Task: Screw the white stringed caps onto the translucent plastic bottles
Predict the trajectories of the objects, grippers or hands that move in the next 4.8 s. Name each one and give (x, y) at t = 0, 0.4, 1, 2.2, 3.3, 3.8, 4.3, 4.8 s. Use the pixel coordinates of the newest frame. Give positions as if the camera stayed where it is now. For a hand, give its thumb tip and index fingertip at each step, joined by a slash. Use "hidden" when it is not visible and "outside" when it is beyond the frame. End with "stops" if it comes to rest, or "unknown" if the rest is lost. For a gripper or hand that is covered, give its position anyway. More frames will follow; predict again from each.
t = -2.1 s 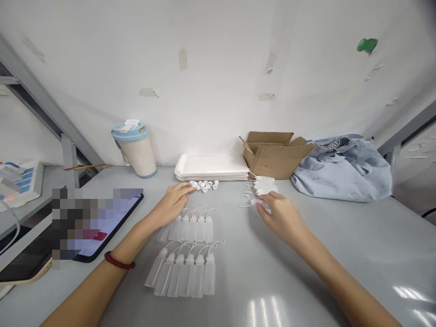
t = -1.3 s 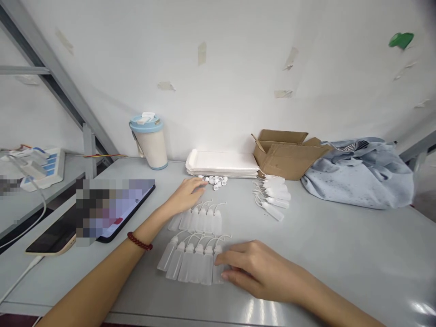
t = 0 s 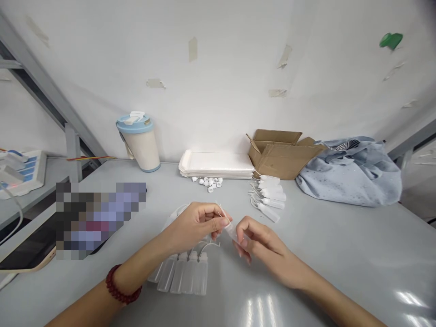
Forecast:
translucent plastic bottle with stringed top: (235, 234) (240, 230) (241, 229) (239, 223) (239, 224) (241, 231) (248, 220) (268, 202)
small white cap: (227, 221) (227, 220) (230, 220) (227, 220) (229, 222) (232, 230) (238, 218) hidden
left hand: (229, 219)/(229, 228) (229, 223)/(230, 224) (231, 220)/(231, 223) (230, 222)/(231, 229) (232, 222)/(225, 239) (233, 231)/(219, 249) (228, 220)/(232, 219) (207, 197)/(215, 193)
right hand: (242, 241)/(243, 247) (243, 228)/(247, 233) (244, 224)/(247, 227) (239, 224)/(235, 227) (239, 223)/(237, 236) (242, 220)/(247, 243) (248, 208)/(260, 231) (271, 200)/(267, 196)

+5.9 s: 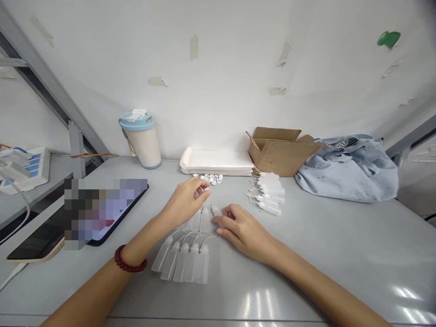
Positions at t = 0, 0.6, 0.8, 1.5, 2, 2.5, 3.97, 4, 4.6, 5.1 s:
translucent plastic bottle with stringed top: (217, 216) (239, 211) (235, 216) (233, 220) (235, 220) (234, 222) (239, 219) (239, 219) (240, 217) (240, 222)
small white cap: (207, 189) (221, 206) (223, 208) (225, 216) (227, 216) (228, 218) (230, 217) (230, 217) (232, 216) (233, 221)
left hand: (210, 190)/(211, 189) (224, 207)/(225, 207) (226, 208)/(229, 206) (228, 220)/(229, 209) (229, 219)/(234, 218) (230, 214)/(225, 231) (233, 215)/(225, 233) (233, 215)/(225, 234) (233, 211)/(227, 233) (236, 223)/(232, 236)
right hand: (220, 229)/(213, 223) (239, 215)/(242, 219) (237, 222)/(239, 225) (237, 221)/(239, 225) (238, 219)/(243, 222) (237, 221)/(240, 225) (240, 223)/(234, 215) (241, 225)/(233, 215) (244, 221)/(235, 212) (243, 220)/(237, 235)

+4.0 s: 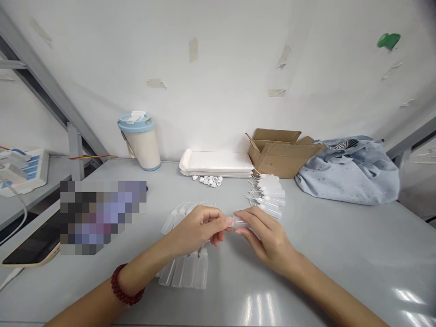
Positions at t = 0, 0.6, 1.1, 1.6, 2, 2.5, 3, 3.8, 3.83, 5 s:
translucent plastic bottle with stringed top: (238, 223) (240, 221) (240, 226) (238, 222) (247, 209) (268, 202) (276, 209) stops
translucent plastic bottle with stringed top: (202, 271) (202, 271) (202, 271) (202, 271) (202, 271) (202, 271) (202, 272) (238, 219) (238, 219) (237, 224)
small white cap: (230, 221) (232, 220) (233, 225) (230, 220) (239, 208) hidden hidden hidden hidden hidden
small white cap: hidden hidden hidden hidden hidden hidden hidden (201, 193) (204, 195) (227, 216)
left hand: (233, 219)/(225, 238) (233, 215)/(227, 237) (236, 227)/(232, 240) (234, 220)/(228, 235) (225, 207)/(223, 217) (193, 184)/(200, 181) (193, 187)/(200, 186) (202, 194)/(201, 196) (205, 196)/(204, 197) (227, 214)/(225, 198)
right hand: (241, 229)/(233, 219) (244, 225)/(234, 216) (243, 224)/(237, 239) (240, 226)/(233, 223) (246, 213)/(247, 211) (269, 202)/(272, 206) (213, 282)/(204, 259) (236, 231)/(233, 231) (237, 231)/(233, 231) (245, 220)/(244, 230)

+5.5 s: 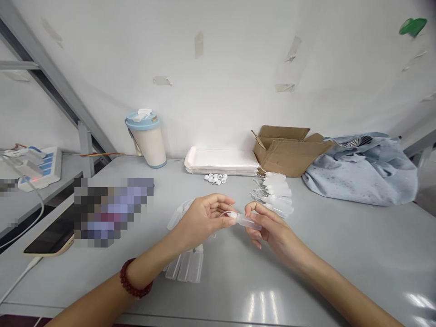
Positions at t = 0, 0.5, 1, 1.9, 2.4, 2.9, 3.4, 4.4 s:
translucent plastic bottle with stringed top: (245, 221) (239, 224) (240, 226) (233, 211) (232, 208) (231, 208) (240, 214) (244, 217)
small white cap: (233, 215) (232, 217) (231, 220) (224, 208) (222, 205) (222, 205) (229, 212) (232, 215)
left hand: (236, 220)/(235, 205) (236, 217)/(230, 211) (237, 215)/(232, 217) (230, 207)/(229, 212) (227, 205)/(225, 208) (226, 202)/(227, 207) (235, 211)/(235, 211) (236, 217)/(232, 232)
right hand: (250, 213)/(249, 220) (246, 227)/(240, 229) (244, 225)/(240, 228) (268, 220)/(248, 208) unknown

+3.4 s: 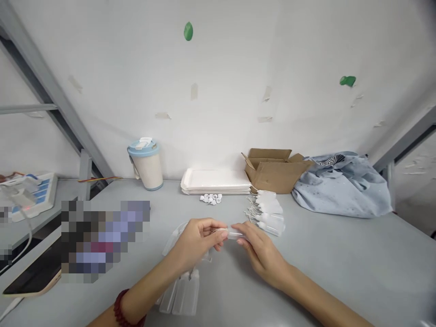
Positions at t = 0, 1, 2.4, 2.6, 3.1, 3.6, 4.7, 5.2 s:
translucent plastic bottle with stringed top: (234, 234) (237, 237) (261, 213) (270, 202) (272, 201) hidden hidden hidden
translucent plastic bottle with stringed top: (205, 246) (205, 246) (205, 246) (205, 246) (205, 246) (205, 246) (229, 238) (234, 238)
small white cap: (224, 233) (227, 236) (252, 211) hidden hidden hidden hidden hidden
small white cap: hidden hidden hidden hidden (199, 203) (197, 211) (222, 227) (227, 232)
left hand: (229, 231)/(230, 231) (230, 237)/(227, 254) (220, 225)/(224, 223) (203, 209)/(207, 206) (198, 206)/(205, 203) (196, 213)/(201, 209) (224, 227)/(224, 222) (228, 232)/(229, 234)
right hand: (241, 239)/(230, 230) (244, 233)/(233, 239) (260, 218)/(253, 212) (271, 205)/(266, 200) (272, 206)/(268, 206) (223, 252)/(212, 241) (235, 253)/(229, 259) (243, 233)/(240, 245)

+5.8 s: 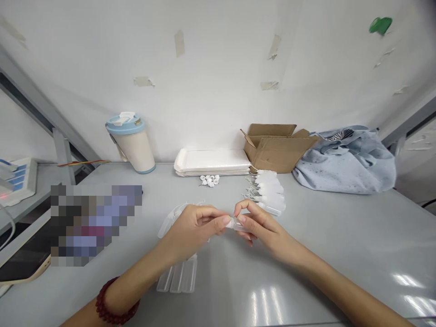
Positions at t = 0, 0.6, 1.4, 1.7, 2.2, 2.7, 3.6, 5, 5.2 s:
translucent plastic bottle with stringed top: (236, 224) (239, 223) (236, 223) (237, 224) (239, 228) (241, 223) (241, 228) (278, 183) (278, 185)
left hand: (229, 219)/(230, 230) (228, 225)/(231, 228) (226, 221)/(228, 232) (228, 220)/(222, 239) (231, 233)/(228, 238) (237, 221)/(233, 246) (237, 226)/(224, 251) (205, 188)/(212, 184) (205, 188)/(211, 185)
right hand: (240, 215)/(237, 220) (241, 217)/(238, 220) (238, 216)/(238, 237) (236, 228)/(232, 231) (239, 210)/(258, 227) (246, 210)/(248, 224) (240, 212)/(254, 235) (272, 181)/(275, 180) (270, 183)/(274, 183)

